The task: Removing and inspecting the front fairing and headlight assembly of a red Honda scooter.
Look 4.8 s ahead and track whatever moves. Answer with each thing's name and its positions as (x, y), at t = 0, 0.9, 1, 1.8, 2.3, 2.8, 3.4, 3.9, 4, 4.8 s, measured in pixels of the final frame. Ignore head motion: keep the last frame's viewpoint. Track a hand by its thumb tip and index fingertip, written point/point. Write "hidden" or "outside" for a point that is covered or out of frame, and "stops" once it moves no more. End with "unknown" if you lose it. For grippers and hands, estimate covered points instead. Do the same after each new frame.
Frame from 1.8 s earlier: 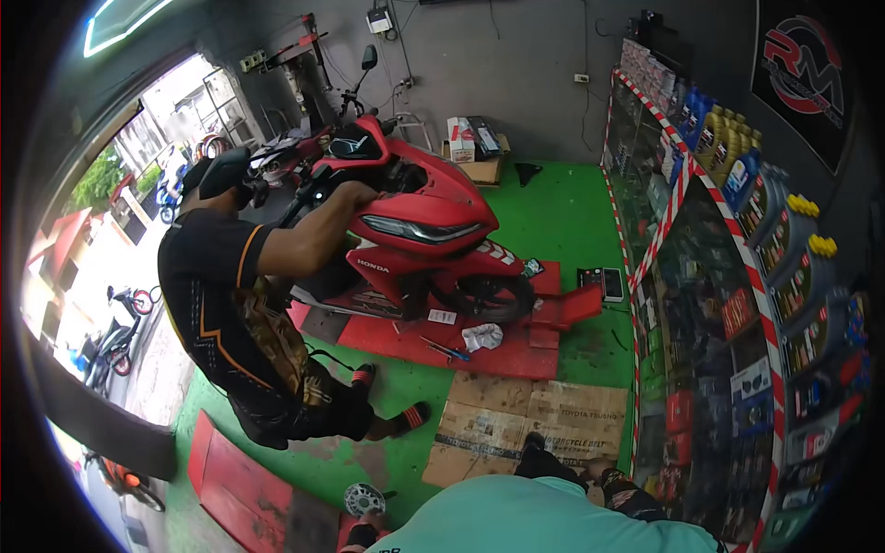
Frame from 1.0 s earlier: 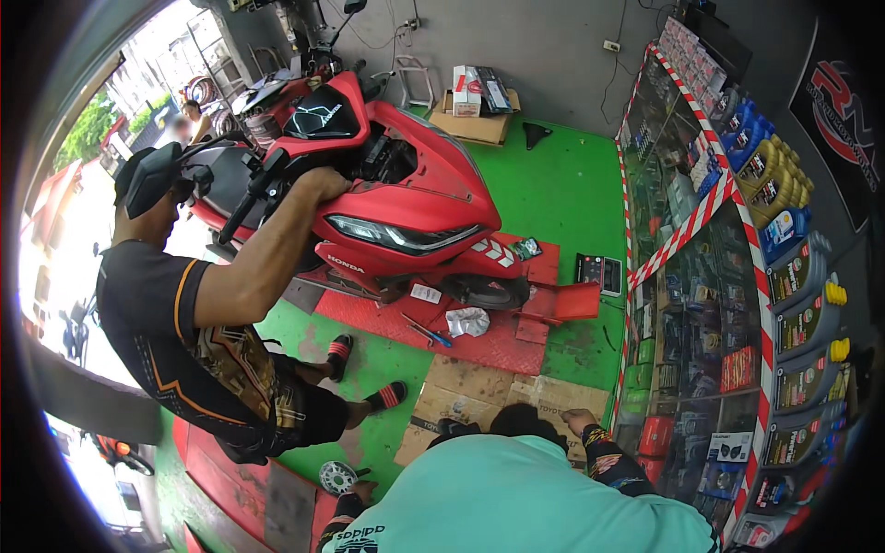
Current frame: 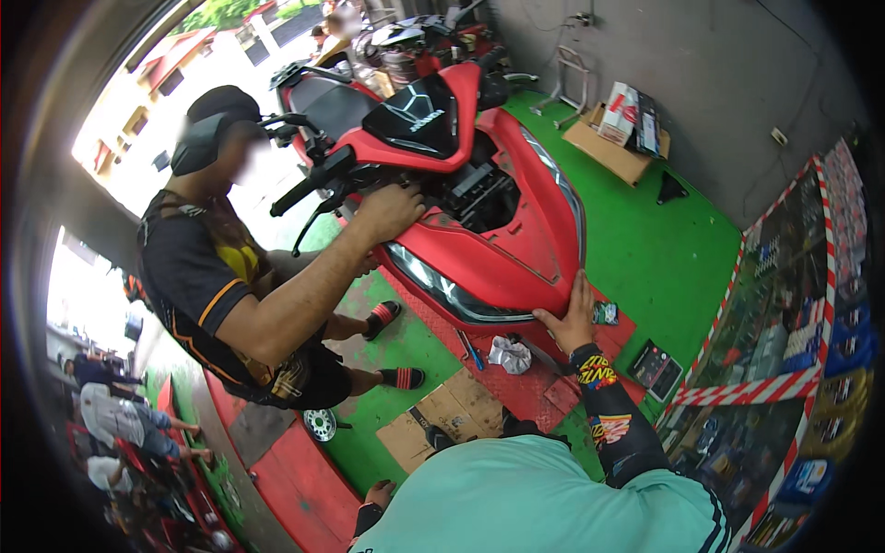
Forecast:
left hand: (395, 481)/(390, 477) (422, 487)/(416, 488) (422, 490)/(416, 491) (379, 493)/(375, 491) (366, 482)/(364, 481) (363, 469)/(362, 467) (387, 461)/(381, 458) (439, 504)/(430, 501) (442, 520)/(433, 520) (437, 512)/(429, 509)
right hand: (535, 312)/(581, 270) (552, 300)/(594, 261) (554, 300)/(595, 261) (570, 321)/(609, 301) (549, 460)/(556, 464) (534, 438)/(546, 436) (580, 456)/(585, 461) (612, 440)/(615, 448) (611, 441)/(614, 450) (599, 436)/(604, 435)

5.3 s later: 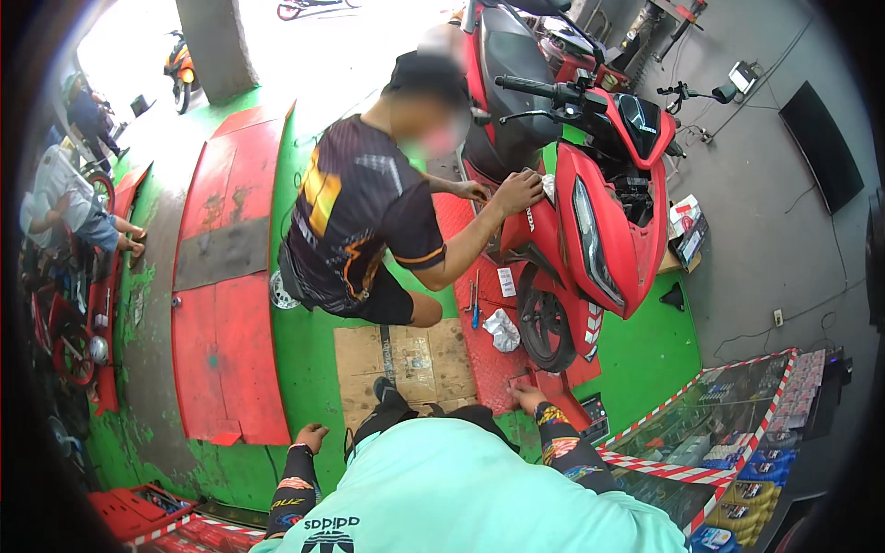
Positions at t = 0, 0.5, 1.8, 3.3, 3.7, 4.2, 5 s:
left hand: (327, 426)/(320, 424) (323, 404)/(317, 402) (332, 378)/(321, 376) (296, 348)/(293, 348) (292, 340)/(289, 338) (300, 344)/(296, 343) (326, 382)/(316, 379)
right hand: (506, 389)/(510, 390) (507, 295)/(511, 291) (516, 265)/(518, 281) (489, 397)/(504, 400) (477, 419)/(491, 424) (487, 411)/(501, 416) (503, 350)/(509, 348)

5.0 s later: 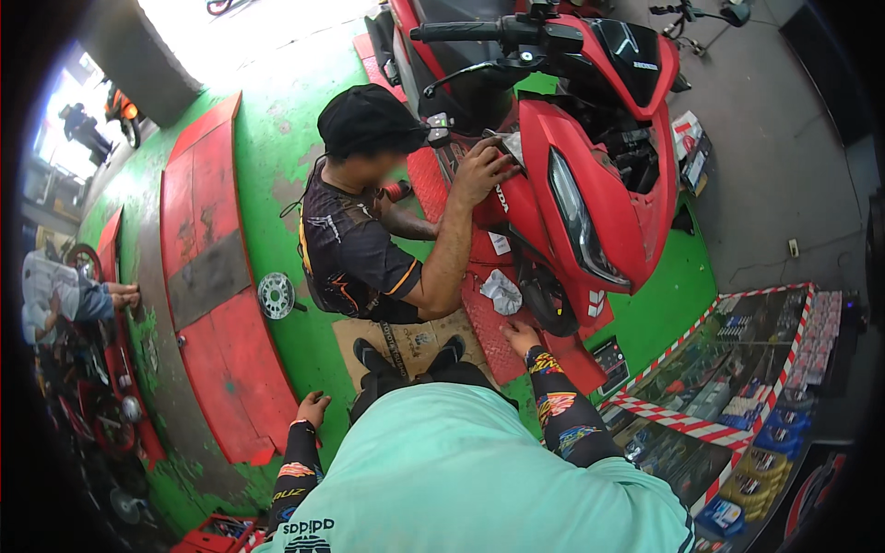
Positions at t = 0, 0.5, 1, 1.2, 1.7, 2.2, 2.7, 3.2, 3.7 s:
long blue-handled screwdriver: hidden hidden hidden hidden (467, 273) (502, 283) (511, 281) stops
left hand: (329, 397)/(321, 393) (348, 384)/(340, 374) (337, 372)/(333, 362) (328, 376)/(324, 367) (395, 360)/(395, 347) (501, 240)/(472, 201) (488, 219)/(464, 187) (478, 218)/(458, 190) (469, 223)/(459, 200)
right hand: (501, 328)/(509, 322) (478, 278)/(481, 276) (472, 245)/(477, 246) (469, 236)/(474, 236) (462, 285)/(468, 288) (504, 312)/(507, 308) (514, 307)/(519, 301) (508, 300)/(514, 295) (507, 301)/(514, 290)

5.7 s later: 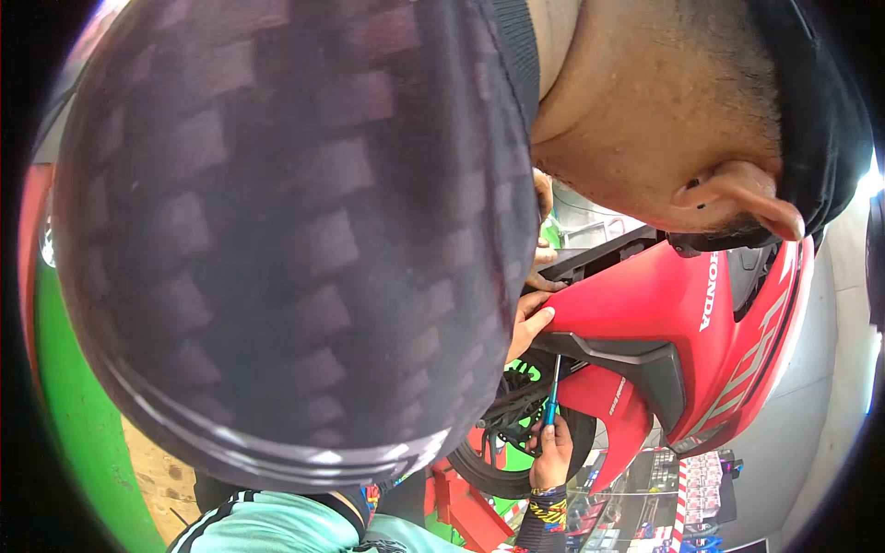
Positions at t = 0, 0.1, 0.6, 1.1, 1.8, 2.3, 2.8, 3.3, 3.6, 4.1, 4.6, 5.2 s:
left hand: (554, 310)/(558, 296) (553, 310)/(557, 298) (552, 321)/(557, 305) (553, 326)/(559, 303) (554, 328)/(560, 302) (550, 329)/(557, 299) (551, 327)/(558, 301) (551, 328)/(557, 301) (554, 327)/(558, 299) (553, 327)/(554, 286) (562, 323)/(539, 260) (566, 321)/(546, 262)
right hand: (550, 423)/(543, 415) (550, 424)/(541, 417) (550, 423)/(540, 415) (543, 421)/(534, 417) (542, 425)/(535, 417) (546, 423)/(535, 419) (546, 423)/(540, 423) (538, 417)/(538, 421) (541, 415)/(533, 421) (525, 418)/(535, 420) (538, 420)/(529, 419) (547, 415)/(531, 416)

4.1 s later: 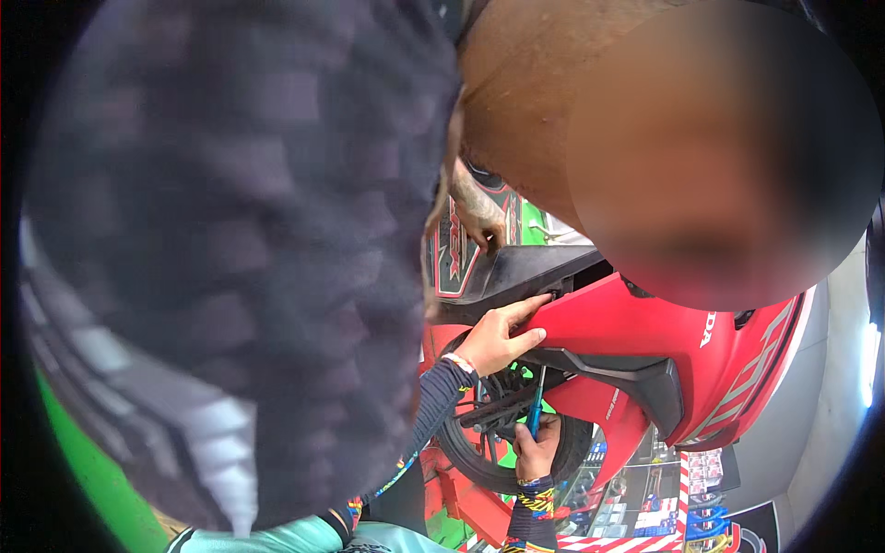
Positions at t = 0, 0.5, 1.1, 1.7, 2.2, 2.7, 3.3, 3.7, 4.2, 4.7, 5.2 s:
long blue-handled screwdriver: (538, 398) (535, 401) hidden hidden (531, 399) (531, 401) (529, 404) (531, 400) (531, 390) (543, 411) (564, 421)
left hand: (545, 337)/(543, 292) (554, 334)/(527, 266) (558, 332)/(534, 267) (552, 333)/(536, 274) (550, 333)/(532, 265) (550, 336)/(530, 272) (553, 334)/(532, 272) (551, 335)/(532, 275) (545, 331)/(531, 273) (551, 330)/(525, 259) (550, 330)/(529, 259)
right hand: (523, 422)/(533, 422) (535, 424)/(527, 423) (544, 418)/(529, 420) (543, 417)/(525, 421) (527, 415)/(522, 418) (531, 415)/(525, 417) (533, 411)/(523, 417) (519, 415)/(526, 407) (523, 416)/(519, 411) (530, 449)/(532, 445) (553, 442)/(550, 440)

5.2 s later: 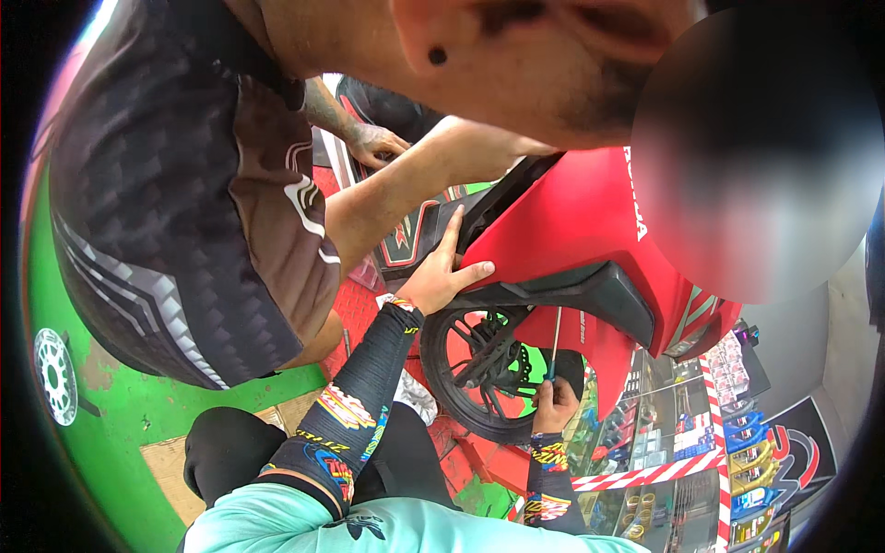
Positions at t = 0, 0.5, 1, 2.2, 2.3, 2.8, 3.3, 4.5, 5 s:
long blue-handled screwdriver: (553, 357) (546, 338) (560, 318) (566, 315) (566, 313) (566, 316) (559, 319) (561, 328) (560, 329)
left hand: (493, 266)/(460, 208) (491, 270)/(454, 215) (505, 268)/(463, 207) (506, 278)/(469, 222) (506, 275)/(466, 210) (501, 276)/(462, 214) (499, 279)/(460, 212) stops
right hand: (547, 380)/(545, 379) (536, 361)/(541, 357) (548, 340)/(556, 321) (566, 324)/(566, 304) (566, 323)/(568, 303) (562, 327)/(566, 307) (556, 331)/(558, 311) (562, 333)/(558, 318) (561, 333)/(555, 320)

